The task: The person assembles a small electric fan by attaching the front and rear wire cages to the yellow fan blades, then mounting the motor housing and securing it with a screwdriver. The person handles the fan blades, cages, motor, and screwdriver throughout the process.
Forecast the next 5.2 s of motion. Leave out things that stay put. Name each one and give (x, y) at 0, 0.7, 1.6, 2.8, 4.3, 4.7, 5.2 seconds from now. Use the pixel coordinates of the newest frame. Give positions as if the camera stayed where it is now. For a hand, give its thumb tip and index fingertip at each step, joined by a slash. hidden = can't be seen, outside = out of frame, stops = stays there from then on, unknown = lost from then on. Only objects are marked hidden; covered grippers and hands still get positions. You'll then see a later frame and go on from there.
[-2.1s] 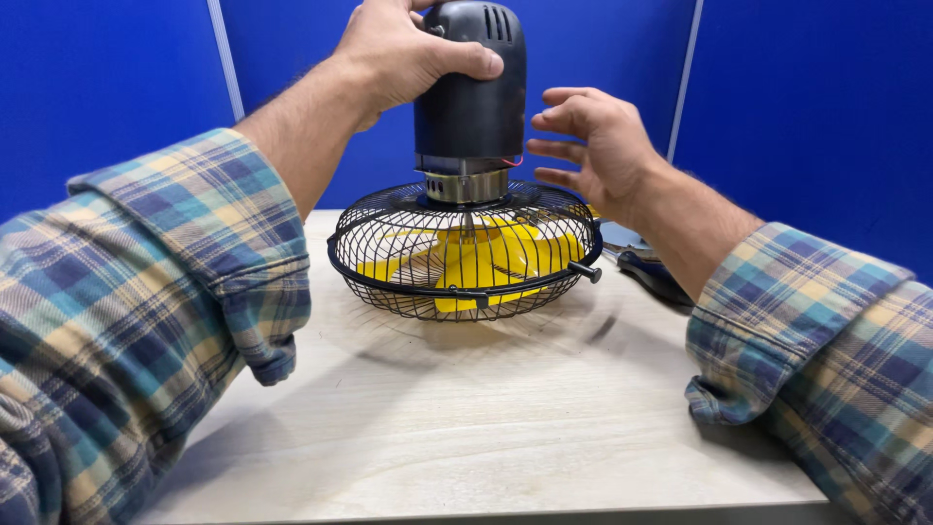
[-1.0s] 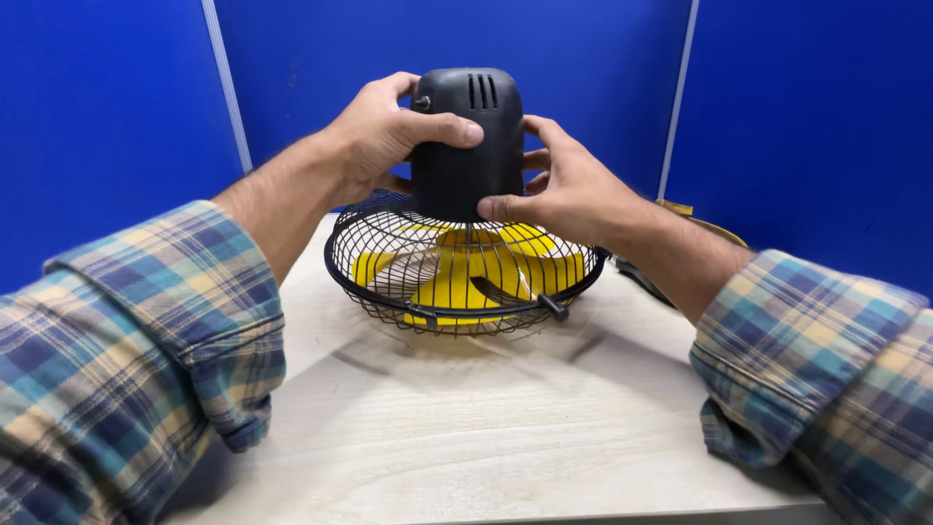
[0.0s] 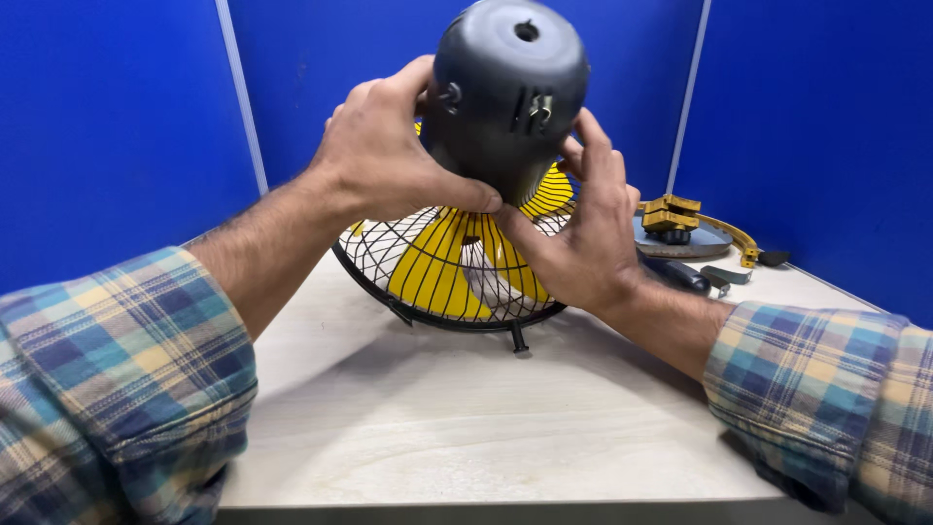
caged yellow fan with motor: (464, 245) (508, 260) (501, 248) (500, 239) (397, 216) (383, 227) (432, 241)
black motor housing cover: (503, 99) (496, 127) (647, 66) (633, 159) (604, 206) (635, 282) (635, 282)
left hand: (476, 200)/(456, 92) (496, 199)/(484, 171) (493, 178)/(482, 148) (426, 169)/(418, 173) (334, 185)/(340, 199) (320, 199)/(316, 207) (357, 203)/(352, 182)
right hand: (492, 207)/(563, 102) (513, 105)/(485, 73) outside/(663, 4) (656, 117)/(679, 120) (619, 199)/(658, 153) (664, 192)/(659, 186) (707, 185)/(713, 172)

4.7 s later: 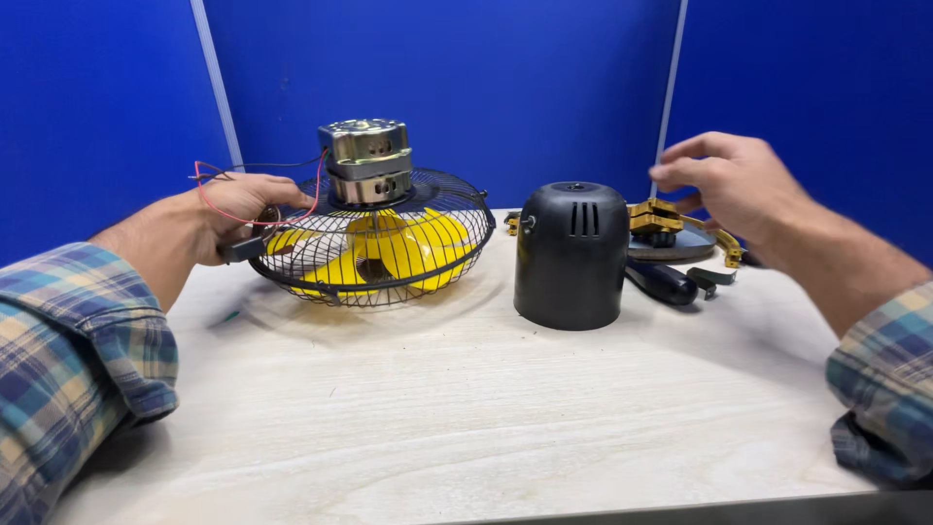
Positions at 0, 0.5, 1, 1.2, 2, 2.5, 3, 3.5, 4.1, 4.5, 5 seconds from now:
caged yellow fan with motor: (370, 226) (419, 240) (440, 246) (442, 251) (448, 244) (449, 236) (449, 236) (451, 238) (454, 238) (452, 245) (455, 246)
U-shaped metal bracket: hidden (708, 167) (467, 65) (448, 81) (433, 86) (442, 86) (432, 82) (438, 80) (439, 83) (448, 90) (447, 82)
left hand: (309, 200)/(306, 208) (344, 203)/(341, 182) (358, 203)/(365, 173) (362, 208)/(373, 177) (362, 202)/(374, 185) (282, 224)/(322, 196) (233, 151)/(254, 101) (451, 101)/(445, 121) (452, 107)/(446, 128) (456, 116)/(451, 136) (454, 113)/(456, 123)
right hand: (651, 187)/(646, 181) (695, 180)/(701, 167) (485, 61)/(461, 61) (457, 77)/(434, 70) (442, 83)/(428, 74) (447, 88)/(437, 78) (439, 83)/(426, 65) (503, 82)/(504, 30) (680, 134)/(661, 146) (664, 248)/(670, 251) (665, 266)/(640, 243)

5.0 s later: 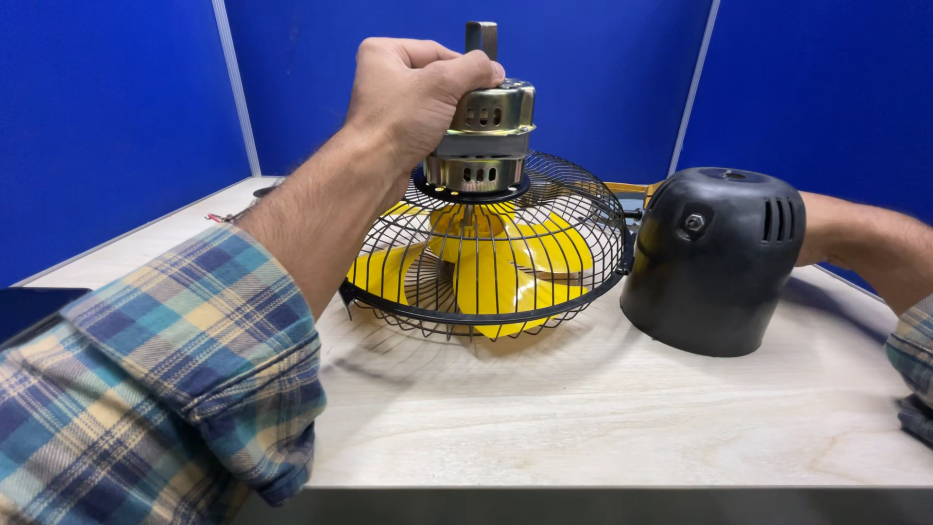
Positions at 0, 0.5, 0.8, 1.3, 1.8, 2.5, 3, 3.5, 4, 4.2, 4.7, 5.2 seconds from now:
U-shaped metal bracket: (483, 42) (479, 55) (481, 51) (483, 49) (472, 48) (473, 45) (474, 45) (473, 44) (471, 45) (470, 43) (468, 41) (459, 45)
left hand: (489, 79)/(488, 91) (487, 87)/(490, 98) (488, 85)/(492, 96) (490, 81)/(495, 93) (483, 76)/(487, 93) (473, 78)/(479, 111) (471, 76)/(477, 110) (471, 76)/(477, 109) (469, 77)/(478, 106) (468, 79)/(478, 107) (469, 75)/(479, 101) (465, 64)/(457, 78)
right hand: (695, 259)/(667, 233) (708, 202)/(715, 197) (691, 193)/(693, 197) outside (508, 59)/(511, 15) (503, 71)/(495, 46) (499, 66)/(490, 60) (503, 68)/(490, 61) (498, 60)/(489, 69) (495, 58)/(486, 66) (501, 49)/(498, 57) (513, 47)/(510, 54)

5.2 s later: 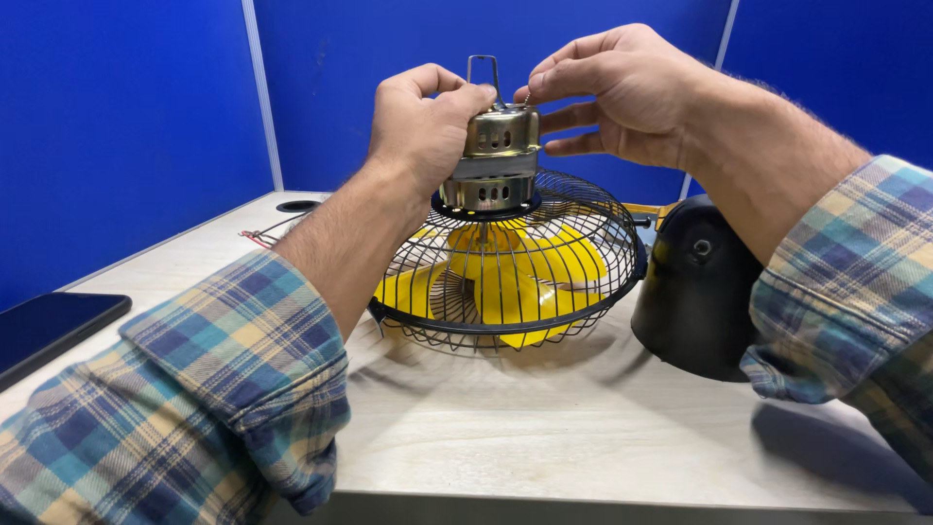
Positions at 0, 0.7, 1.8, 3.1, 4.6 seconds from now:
small silver screw: (528, 98) (530, 101) (527, 101) (539, 74) (511, 68)
left hand: (489, 92)/(481, 105) (476, 81)/(479, 81) (443, 96)/(440, 99) (456, 100)/(448, 109) (454, 101)/(451, 115)
right hand: (535, 78)/(532, 84) (537, 86)/(536, 91) (538, 91)/(537, 99) (553, 68)/(550, 78) (520, 68)/(518, 69)

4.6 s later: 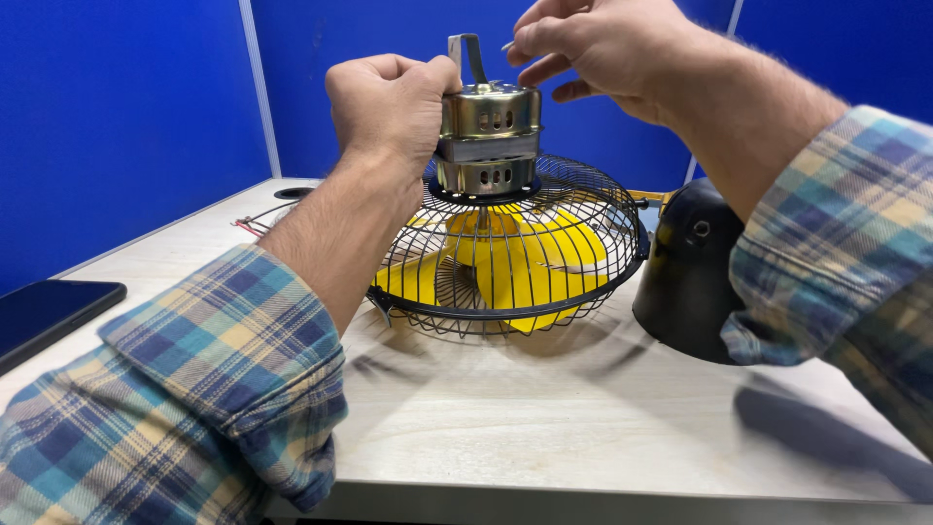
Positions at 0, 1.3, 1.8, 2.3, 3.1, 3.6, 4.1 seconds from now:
small silver screw: (509, 47) (521, 70) (524, 69) (530, 66) hidden hidden hidden
left hand: (449, 83)/(447, 97) (440, 75)/(451, 83) (442, 75)/(450, 84) (427, 74)/(445, 78) (428, 23)/(446, 47) (384, 23)/(411, 42) (407, 27)/(422, 62)
right hand: (518, 46)/(517, 48) (533, 63)/(531, 64) (535, 59)/(533, 63) (538, 63)/(541, 62) (570, 51)/(558, 58) (576, 60)/(561, 63) (576, 68)/(565, 65)

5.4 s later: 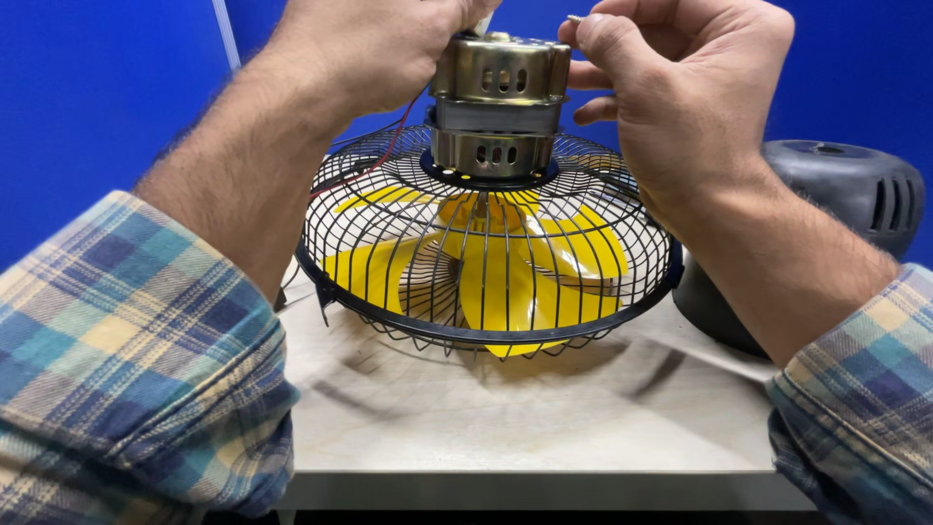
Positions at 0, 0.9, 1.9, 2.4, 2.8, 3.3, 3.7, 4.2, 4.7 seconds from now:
U-shaped metal bracket: (480, 22) hidden (502, 16) (496, 13) (505, 13) (510, 21) (504, 20) (502, 6) (498, 9)
left hand: outside/(481, 27) outside outside/(509, 15) outside/(486, 1) outside/(501, 7) outside/(511, 3) outside/(519, 3) outside outside
right hand: (591, 9)/(583, 24) (590, 10)/(583, 21) (588, 2)/(582, 14) (595, 9)/(586, 24) outside (521, 0)/(526, 28) (514, 19)/(509, 17) outside/(507, 19) (508, 10)/(508, 25)

